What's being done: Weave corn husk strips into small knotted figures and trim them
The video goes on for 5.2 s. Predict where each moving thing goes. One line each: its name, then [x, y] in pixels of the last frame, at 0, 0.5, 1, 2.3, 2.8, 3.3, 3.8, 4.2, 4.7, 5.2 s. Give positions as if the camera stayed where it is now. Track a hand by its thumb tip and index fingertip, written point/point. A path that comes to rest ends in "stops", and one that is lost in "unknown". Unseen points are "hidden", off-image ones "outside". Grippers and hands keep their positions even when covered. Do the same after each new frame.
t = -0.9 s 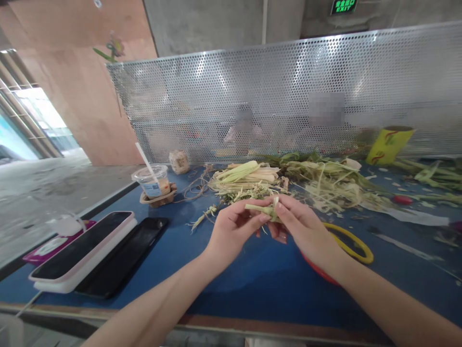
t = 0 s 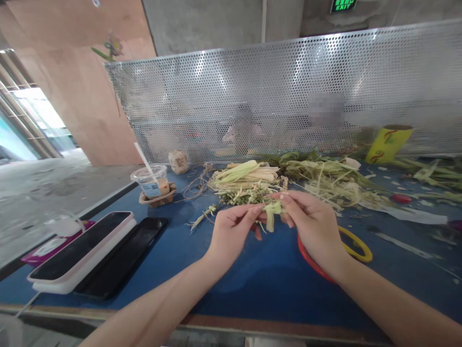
knotted corn husk figure: [271, 210] [267, 206] [268, 208] [261, 205] [260, 213] [249, 209] [252, 213] [253, 215] [259, 213] [262, 214]
left hand: [261, 207]/[268, 210] [274, 218]/[262, 193] [260, 206]/[266, 212] [259, 210]/[257, 209] [273, 220]/[269, 215] [266, 218]/[254, 209] [266, 221]/[263, 219] [263, 214]/[261, 219] [257, 205]/[258, 191] [262, 210]/[258, 190]
right hand: [282, 196]/[270, 196] [283, 196]/[272, 194] [277, 198]/[266, 196] [273, 201]/[269, 217] [271, 209]/[261, 212] [271, 207]/[266, 202] [266, 223]/[278, 243] [275, 222]/[284, 237] [260, 219]/[257, 203] [261, 213]/[265, 217]

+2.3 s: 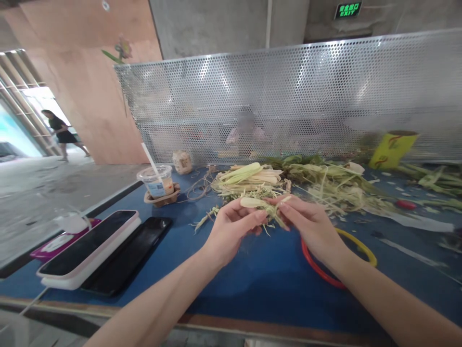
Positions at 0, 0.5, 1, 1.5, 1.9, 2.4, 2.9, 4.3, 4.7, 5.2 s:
knotted corn husk figure: [267, 207] [265, 215] [255, 211] [258, 215] [258, 216] [264, 215] [267, 216] [269, 208] [273, 210] [276, 213]
left hand: [265, 212]/[263, 210] [279, 222]/[274, 217] [272, 220]/[260, 211] [272, 223]/[269, 221] [269, 216]/[266, 221] [263, 207]/[263, 193] [267, 212]/[262, 192] [268, 211]/[265, 229] [258, 207]/[269, 224] [270, 222]/[265, 212]
right hand: [279, 203]/[275, 219] [277, 211]/[266, 214] [277, 209]/[271, 205] [271, 225]/[283, 245] [280, 224]/[289, 240] [265, 221]/[262, 205] [266, 215]/[270, 219] [264, 217]/[266, 213] [272, 205]/[275, 216] [278, 206]/[275, 210]

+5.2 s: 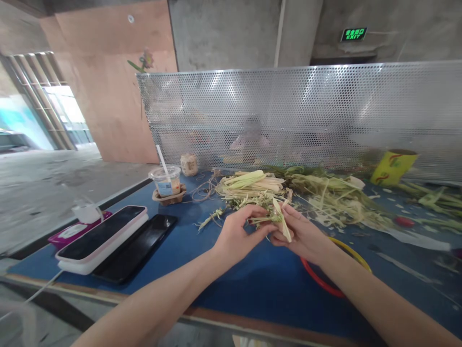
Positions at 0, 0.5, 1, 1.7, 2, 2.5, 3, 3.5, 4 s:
knotted corn husk figure: [278, 218] [277, 216] [271, 215] [261, 213] [267, 216] [271, 218] [266, 224] [268, 222] [260, 218]
left hand: [272, 225]/[267, 216] [267, 220]/[268, 222] [268, 227]/[272, 216] [260, 216]/[262, 207] [270, 221]/[263, 214] [277, 226]/[257, 211] [277, 224]/[271, 223] [260, 206]/[271, 220] [271, 223]/[266, 211]
right hand: [280, 211]/[277, 214] [285, 217]/[283, 215] [273, 223]/[267, 193] [267, 234]/[272, 192] [265, 228]/[277, 196] [273, 214]/[269, 216] [274, 217]/[268, 214] [276, 216]/[270, 214] [278, 218]/[270, 214]

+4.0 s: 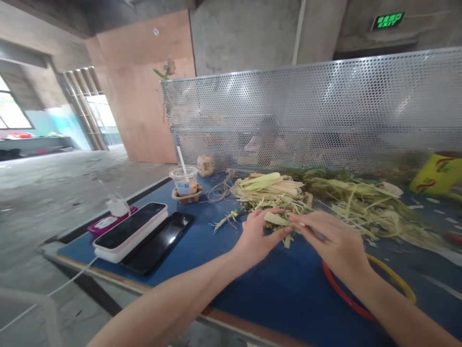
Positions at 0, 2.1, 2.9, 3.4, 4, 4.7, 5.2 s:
knotted corn husk figure: [280, 223] [281, 261] [273, 277] stops
pale tapered corn husk leaf: hidden hidden [271, 160] [242, 189] [249, 196] [247, 198] [254, 204]
broad yellow-green corn husk leaf: [263, 181] [263, 181] [282, 160] [258, 181] [270, 180] [266, 176] [263, 175]
left hand: [292, 228]/[286, 216] [274, 265]/[283, 258] [257, 264]/[294, 235] [257, 198]/[258, 199] [257, 199]/[259, 200] [253, 199]/[253, 202] [259, 198]/[259, 208]

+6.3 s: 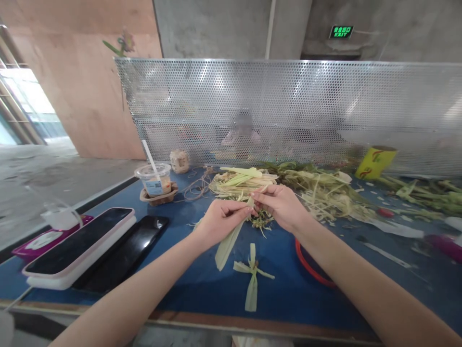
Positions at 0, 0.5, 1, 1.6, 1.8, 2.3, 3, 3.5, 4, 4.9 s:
pale tapered corn husk leaf: [231, 239] [237, 253] [266, 229] [257, 214] [258, 214] [256, 203] [264, 210] [263, 241] [264, 242] [266, 263]
left hand: [254, 211]/[259, 215] [258, 216]/[266, 223] [263, 213]/[267, 197] [255, 208]/[250, 188] [254, 208]/[248, 187] [262, 220]/[258, 205] [258, 222]/[268, 214] [265, 215]/[271, 211] [259, 215]/[263, 214] [261, 224]/[264, 222]
right hand: [250, 193]/[253, 198] [325, 172]/[321, 176] [326, 173]/[337, 177] [261, 222]/[262, 228] [262, 220]/[267, 227] [263, 215]/[270, 219] [270, 205]/[271, 208] [269, 216]/[267, 211] [273, 217]/[268, 216] [273, 224]/[264, 228]

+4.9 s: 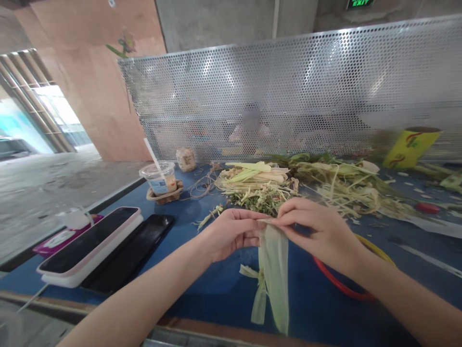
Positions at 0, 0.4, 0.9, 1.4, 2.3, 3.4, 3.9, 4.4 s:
pale tapered corn husk leaf: [275, 270] [275, 274] [277, 254] [278, 253] [285, 268] [286, 257] [282, 246] [304, 257]
left hand: [268, 224]/[272, 221] [268, 222]/[272, 221] [271, 227]/[273, 220] [271, 222]/[270, 229] [269, 229]/[273, 234] [273, 226]/[270, 227] [274, 231]/[280, 231] [291, 278]/[313, 284]
right hand: [282, 224]/[272, 229] [288, 229]/[274, 236] [275, 224]/[272, 216] [276, 225]/[273, 224] [280, 224]/[283, 236] [277, 216]/[280, 229] [279, 205]/[283, 221] [293, 187]/[293, 200]

